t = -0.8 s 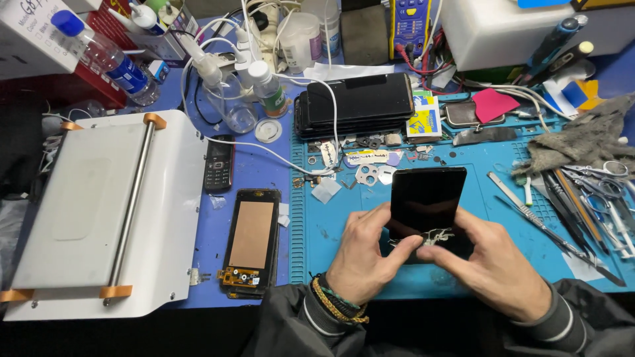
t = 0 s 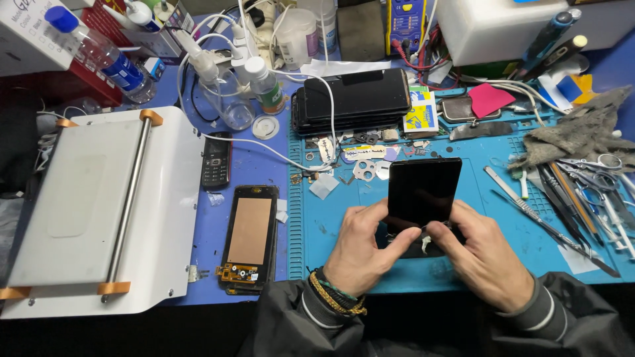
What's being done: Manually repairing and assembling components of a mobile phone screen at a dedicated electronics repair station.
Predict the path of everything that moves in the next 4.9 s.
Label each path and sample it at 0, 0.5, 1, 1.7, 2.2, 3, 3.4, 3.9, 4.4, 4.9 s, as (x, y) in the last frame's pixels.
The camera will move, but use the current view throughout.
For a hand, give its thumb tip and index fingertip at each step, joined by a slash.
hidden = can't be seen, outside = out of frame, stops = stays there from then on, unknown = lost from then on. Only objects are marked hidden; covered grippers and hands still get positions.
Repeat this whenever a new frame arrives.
left hand: (417, 228)/(409, 216) (406, 218)/(401, 218) (409, 220)/(386, 231) (413, 218)/(394, 227) (413, 218)/(393, 224) (415, 220)/(396, 226) (413, 221)/(396, 224) (411, 220)/(390, 228) (413, 221)/(396, 228) (412, 222)/(391, 230)
right hand: (431, 224)/(420, 219) (423, 233)/(422, 229) (421, 221)/(430, 217) (432, 227)/(441, 214) (440, 227)/(444, 221) (438, 235)/(444, 217) (440, 225)/(441, 225) (435, 216)/(448, 226) (450, 235)/(447, 228) (446, 227)/(448, 225)

